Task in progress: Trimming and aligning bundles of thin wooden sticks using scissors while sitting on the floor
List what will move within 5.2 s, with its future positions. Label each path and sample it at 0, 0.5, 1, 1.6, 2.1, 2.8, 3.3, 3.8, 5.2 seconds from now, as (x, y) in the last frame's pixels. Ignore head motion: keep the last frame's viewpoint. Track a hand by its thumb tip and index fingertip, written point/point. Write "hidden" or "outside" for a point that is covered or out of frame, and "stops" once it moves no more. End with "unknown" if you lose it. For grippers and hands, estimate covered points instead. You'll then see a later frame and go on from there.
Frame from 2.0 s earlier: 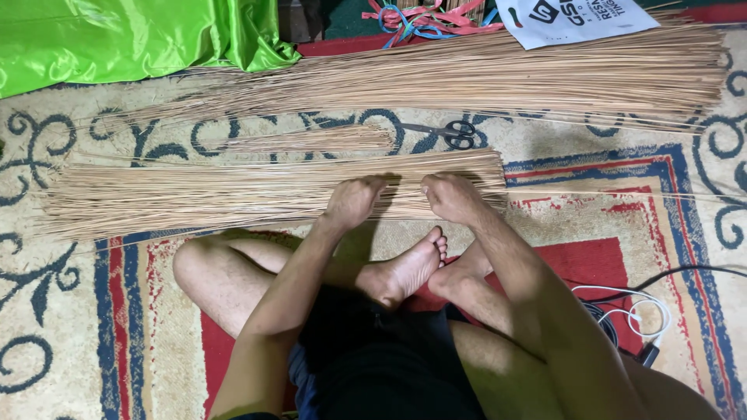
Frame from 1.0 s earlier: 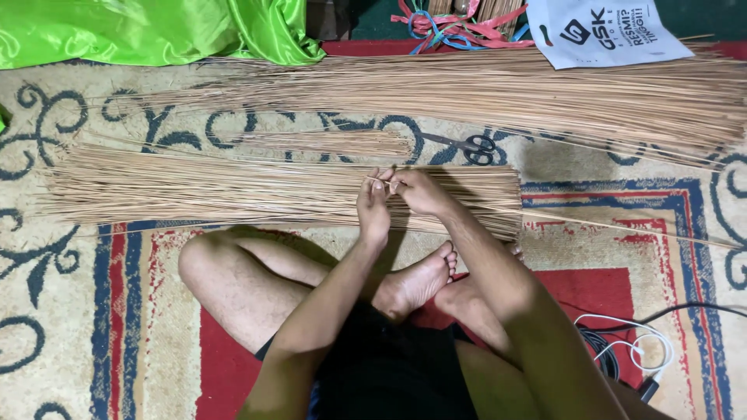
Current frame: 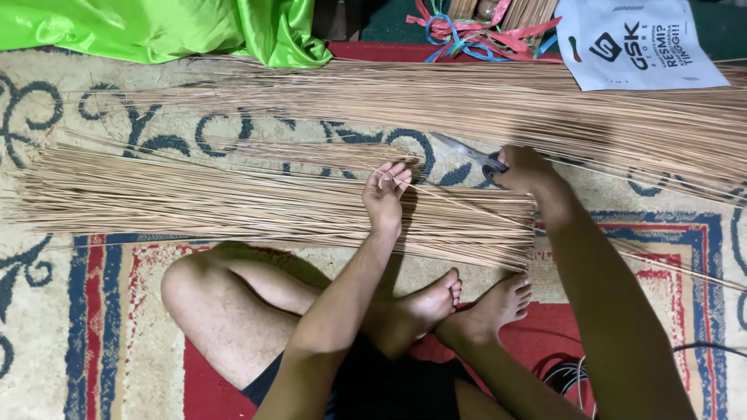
black-handled scissors: (481, 159) (436, 160) (420, 161) (413, 161) (412, 162) (447, 143) (445, 158) stops
thin wooden stick: (423, 189) (417, 187) (414, 182) (417, 183) (420, 184) (501, 218) (560, 238) (567, 258) (530, 238)
left hand: (385, 175)/(387, 164) (387, 175)/(390, 165) (388, 174)/(393, 166) (388, 176)/(393, 167) (389, 176)/(394, 169) (381, 180)/(385, 170) (369, 181)/(372, 172) (335, 186)/(282, 178) (361, 220)/(360, 214)
right hand: (496, 184)/(500, 168) (454, 180)/(462, 164) (440, 170)/(454, 157) (425, 180)/(435, 159) (424, 182)/(433, 160) (465, 168)/(471, 155) (435, 182)/(435, 187) (434, 222)/(430, 219) (464, 232)/(460, 229)

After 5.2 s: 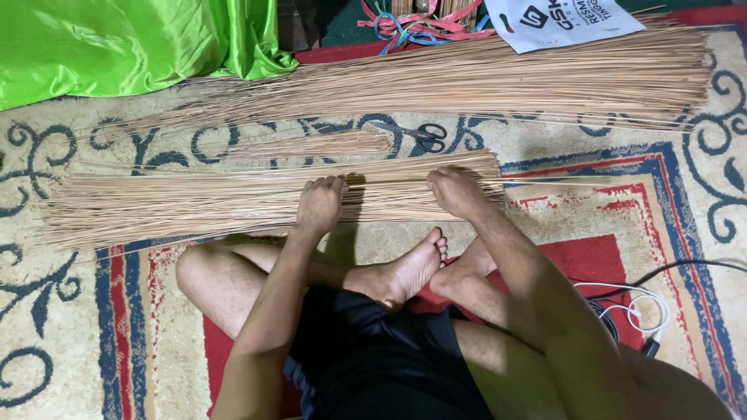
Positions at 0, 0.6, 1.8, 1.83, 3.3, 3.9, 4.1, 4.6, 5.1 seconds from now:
thin wooden stick: (490, 180) (412, 183) hidden hidden hidden hidden hidden hidden hidden
left hand: (341, 193)/(340, 190) (351, 198)/(356, 194) (338, 192)/(336, 189) (338, 192)/(335, 189) (307, 147)/(301, 140) (303, 116)/(304, 108) (299, 101)/(302, 96) (300, 97)/(305, 92) (325, 155)/(332, 151)
right hand: (433, 187)/(430, 185) (412, 190)/(412, 187) (417, 183)/(414, 181) (417, 183)/(414, 181) (366, 164)/(364, 161) (359, 140)/(358, 136) (360, 142)/(360, 139) (364, 143)/(363, 140) (357, 148)/(353, 131)

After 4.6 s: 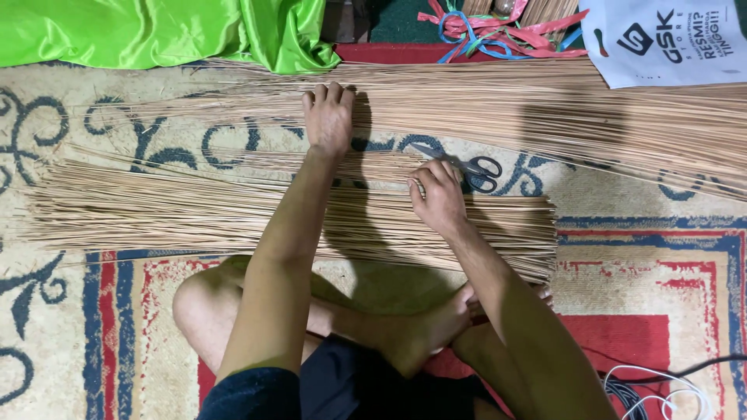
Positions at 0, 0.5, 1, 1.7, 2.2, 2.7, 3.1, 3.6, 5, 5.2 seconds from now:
left hand: (342, 109)/(348, 103) (364, 195)/(373, 193) (339, 242)/(342, 240) (361, 243)/(359, 242) (390, 250)/(385, 250) (420, 258)/(415, 258) (379, 249)/(375, 247) (401, 255)/(399, 253) (442, 239)/(439, 239) (438, 236)/(437, 235)
right hand: (411, 182)/(411, 179) (407, 200)/(405, 180) (460, 239)/(455, 234) (463, 245)/(461, 242) (460, 254)/(456, 250) (433, 263)/(429, 258) (467, 255)/(466, 249) (459, 256)/(459, 250) (541, 247)/(543, 241) (547, 251)/(551, 241)

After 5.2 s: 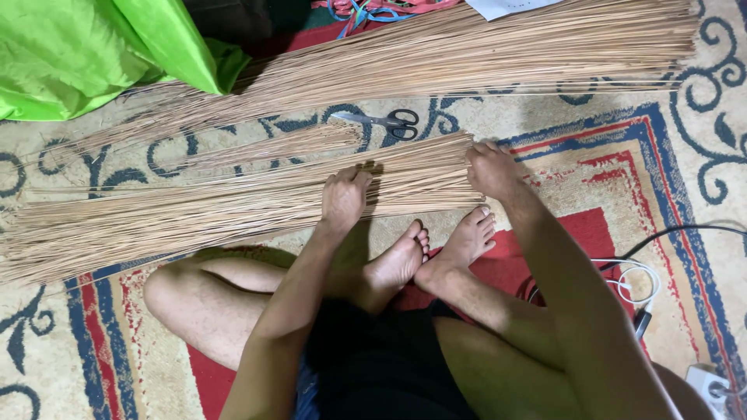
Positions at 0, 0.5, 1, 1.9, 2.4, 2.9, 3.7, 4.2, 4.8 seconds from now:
thin wooden stick: hidden (320, 173) (319, 172) (308, 185) (285, 192) (309, 193) (353, 181) (361, 182) (366, 184)
left hand: (368, 181)/(368, 181) (360, 166)/(358, 168) (360, 172)/(363, 173) (368, 183)/(369, 183) (341, 194)/(342, 195) (345, 201)/(350, 198) (328, 198)/(331, 195) (332, 198)/(332, 197) (323, 200)/(330, 195)
right hand: (469, 171)/(470, 162) (470, 135)/(476, 125) (471, 137)/(488, 124) (380, 180)/(374, 175) (368, 193)/(366, 188) (367, 200)/(367, 197) (386, 188)/(386, 185) (378, 192)/(377, 188) (385, 190)/(384, 186)

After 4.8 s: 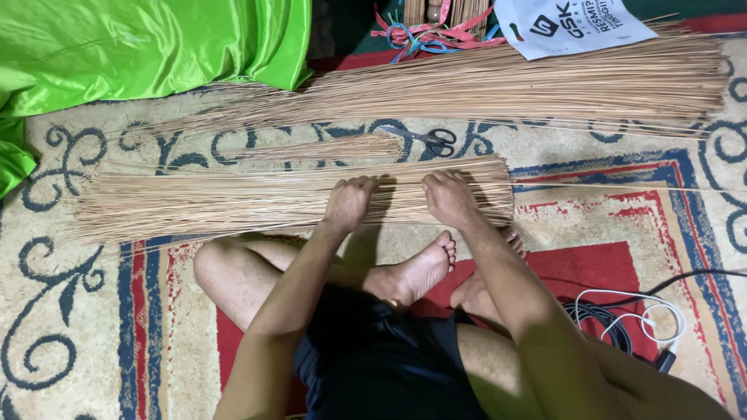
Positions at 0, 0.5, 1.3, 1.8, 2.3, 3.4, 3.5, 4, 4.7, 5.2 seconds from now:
black-handled scissors: (424, 139) (424, 139) (424, 139) (424, 139) (422, 134) (377, 130) (375, 130) (369, 130) stops
thin wooden stick: (409, 183) (410, 182) (409, 187) (396, 178) (392, 167) (379, 159) stops
left hand: (368, 193)/(374, 190) (390, 193)/(393, 193) (381, 200)/(382, 199) (379, 182)/(377, 169) (361, 168)/(363, 158) (364, 157)/(367, 149) stops
right hand: (426, 190)/(425, 187) (405, 193)/(405, 191) (395, 199)/(393, 199) (390, 181)/(389, 187) (436, 143)/(440, 143) (398, 137)/(407, 127) (395, 138)/(407, 128) (393, 134)/(401, 127) (389, 131)/(397, 125) (386, 132)/(396, 123)

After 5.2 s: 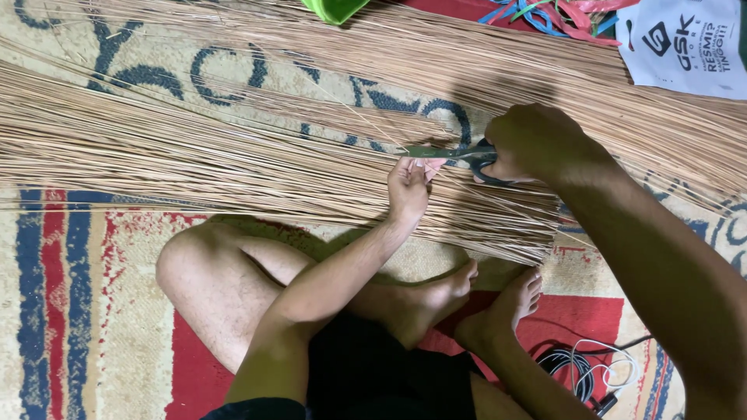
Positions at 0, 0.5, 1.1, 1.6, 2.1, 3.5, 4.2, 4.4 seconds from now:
black-handled scissors: (462, 154) (451, 149) (445, 149) (435, 148) (498, 131) (520, 161) stops
thin wooden stick: (435, 170) (436, 169) (436, 174) (474, 195) (534, 213) (625, 257) (541, 237) (450, 219)
left hand: (418, 161)/(428, 153) (419, 159)/(431, 154) (420, 160)/(429, 156) (422, 160)/(433, 161) (407, 157)/(415, 145) (438, 219)/(442, 210) (439, 230)/(444, 221) (410, 217)/(411, 214)
right hand: (487, 171)/(500, 158) (474, 159)/(482, 143) (467, 164)/(485, 146) (459, 170)/(474, 149) (514, 155)/(524, 135) (461, 225)/(451, 220) (461, 225)/(457, 223) (472, 230)/(468, 228)

